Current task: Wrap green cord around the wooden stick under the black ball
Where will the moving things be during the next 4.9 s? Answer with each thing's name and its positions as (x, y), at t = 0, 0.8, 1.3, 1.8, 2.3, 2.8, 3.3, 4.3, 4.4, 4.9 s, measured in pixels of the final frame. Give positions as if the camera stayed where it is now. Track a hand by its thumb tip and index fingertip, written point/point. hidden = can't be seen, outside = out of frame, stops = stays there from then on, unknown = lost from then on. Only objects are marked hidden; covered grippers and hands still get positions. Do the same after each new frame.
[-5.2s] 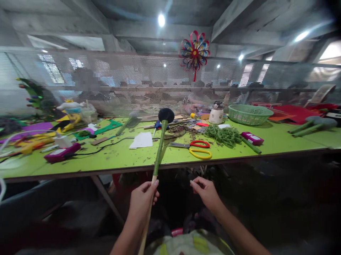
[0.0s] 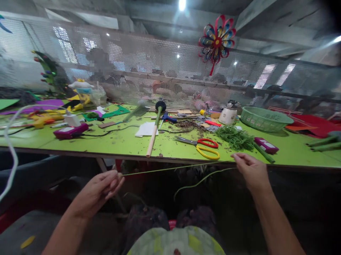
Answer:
strand of green cord: (178, 167) (186, 150) (175, 163) (168, 145) (175, 146) (170, 147) (169, 147) (174, 139) (175, 138) (172, 137)
right hand: (231, 158)/(231, 158) (221, 151)/(216, 152) (212, 158)/(212, 149) (185, 145)/(185, 150) (175, 135)/(171, 129) (166, 133)/(167, 137) (161, 133)/(160, 135) (171, 118)/(175, 121) (170, 117)/(174, 121) (167, 118)/(171, 124)

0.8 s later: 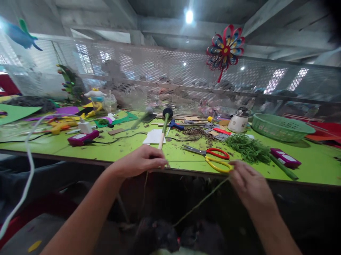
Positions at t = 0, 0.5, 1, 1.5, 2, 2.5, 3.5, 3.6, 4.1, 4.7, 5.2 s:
wooden stick with black ball and green wrapping: (164, 131) (164, 131) (164, 131) (164, 131) (164, 131) (164, 131) (160, 132) (160, 132) (171, 133) (184, 148) (184, 149)
strand of green cord: (197, 161) (185, 176) (177, 155) (184, 156) (179, 157) (178, 156) (183, 149) (184, 147) (182, 147) (193, 168) (195, 172)
left hand: (168, 162)/(162, 171) (160, 152)/(159, 160) (159, 151)/(155, 161) (173, 141)/(173, 147) (169, 138)/(167, 145) (171, 140)/(170, 146) unknown
right hand: (236, 164)/(230, 165) (226, 172)/(225, 162) (195, 155)/(194, 161) (184, 145)/(179, 138) (175, 141)/(175, 145) (169, 141)/(168, 143) (180, 126)/(184, 129) (179, 125)/(183, 129) (177, 128)/(181, 133) (189, 148)/(192, 152) (192, 151)/(195, 155)

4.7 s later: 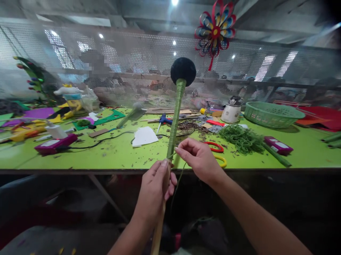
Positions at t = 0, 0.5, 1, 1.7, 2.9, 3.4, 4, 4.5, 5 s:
wooden stick with black ball and green wrapping: (171, 149) (172, 150) (173, 151) (176, 154) (175, 155) (176, 157) stops
strand of green cord: (182, 174) (184, 178) (186, 184) (184, 190) (184, 191) (183, 191) (183, 193) (183, 194) (180, 197)
left hand: (168, 161)/(172, 170) (171, 165)/(174, 174) (173, 167)/(175, 175) (171, 167)/(175, 180) (172, 169)/(174, 177) stops
right hand: (176, 150)/(180, 154) (180, 153)/(184, 156) (182, 160)/(183, 163) (180, 170)/(177, 174) (179, 169)/(177, 172) (182, 167)/(184, 173) (182, 171)/(185, 177) (182, 172)/(184, 180) (178, 176)/(179, 184)

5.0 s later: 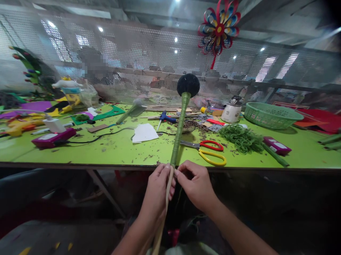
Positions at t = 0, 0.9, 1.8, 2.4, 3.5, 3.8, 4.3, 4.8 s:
wooden stick with black ball and green wrapping: (175, 154) (175, 155) (177, 157) (180, 158) (185, 164) stops
strand of green cord: (180, 193) (182, 192) (185, 194) (188, 194) (193, 202) (194, 204) stops
left hand: (172, 166)/(174, 174) (173, 166)/(174, 174) (174, 169)/(176, 176) (176, 171)/(181, 178) (191, 188)/(184, 193) (188, 189)/(189, 191) (191, 193)/(184, 193) (187, 192)/(185, 188)
right hand: (178, 173)/(179, 180) (181, 168)/(182, 175) (184, 170)/(185, 177) (185, 172)/(185, 178) (189, 180)/(189, 183) (191, 181)/(190, 185) (190, 184)/(188, 187) (191, 181)/(188, 185)

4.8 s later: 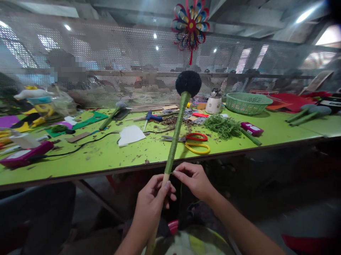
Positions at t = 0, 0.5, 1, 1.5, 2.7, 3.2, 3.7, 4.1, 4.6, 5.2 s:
wooden stick with black ball and green wrapping: (170, 159) (168, 160) (166, 159) (167, 160) (169, 165) (171, 164) (172, 167) (175, 162) (177, 162) (178, 160)
left hand: (172, 182)/(172, 180) (170, 179)/(172, 180) (171, 182)/(163, 187) (167, 182)/(170, 180) (173, 185)/(173, 190) (169, 184)/(177, 188) (176, 184)/(174, 190) (173, 182)/(178, 188) (176, 185)/(173, 188) (173, 186)/(178, 188)
right hand: (175, 173)/(174, 177) (175, 172)/(174, 176) (177, 173)/(177, 175) (179, 173)/(176, 175) (174, 176)/(174, 178) (176, 177)/(168, 171) (175, 177)/(169, 172) (178, 175)/(170, 169) (176, 172)/(171, 168) (175, 173)/(170, 166)

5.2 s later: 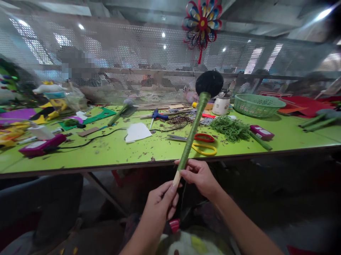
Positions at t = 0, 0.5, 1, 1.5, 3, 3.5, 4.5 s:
wooden stick with black ball and green wrapping: (184, 159) (187, 161) (184, 161) (183, 163) (187, 166) (190, 169) (203, 168)
strand of green cord: (184, 193) (187, 193) (185, 194) (186, 195) (201, 214) (199, 217) (203, 214)
left hand: (179, 184)/(184, 187) (182, 190)/(183, 190) (179, 185)/(181, 189) (182, 191)/(180, 189) (182, 200)/(184, 200) (186, 204)/(188, 212) (193, 202)/(191, 204)
right hand: (182, 172)/(176, 164) (184, 178)/(177, 166) (182, 175)/(177, 167) (185, 174)/(180, 174) (195, 185)/(196, 187) (195, 187)/(190, 178) (199, 185)/(190, 173)

